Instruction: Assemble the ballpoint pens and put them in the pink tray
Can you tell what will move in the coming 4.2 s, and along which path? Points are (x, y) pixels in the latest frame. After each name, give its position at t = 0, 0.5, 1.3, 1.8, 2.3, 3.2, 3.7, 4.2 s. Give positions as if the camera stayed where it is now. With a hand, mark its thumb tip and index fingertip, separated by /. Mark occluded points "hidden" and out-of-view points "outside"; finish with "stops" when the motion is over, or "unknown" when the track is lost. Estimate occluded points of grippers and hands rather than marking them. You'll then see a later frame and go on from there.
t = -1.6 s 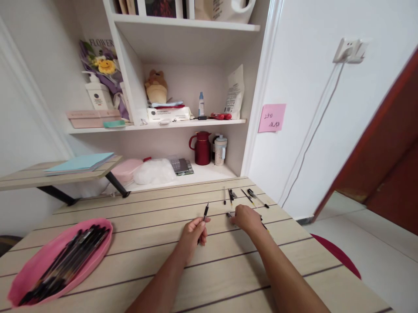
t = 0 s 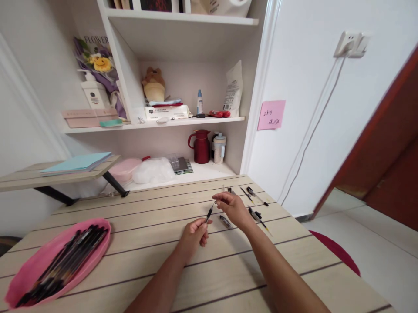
small silver pen tip cone: (216, 202) (214, 205) (216, 209) (213, 206) (212, 208) (210, 209) stops
right hand: (218, 203)/(213, 199) (217, 207)/(211, 197) (218, 211)/(213, 198) (214, 210)/(212, 207) (211, 210)/(215, 213) (210, 208)/(212, 207) (210, 209)/(213, 210) (209, 206)/(209, 206)

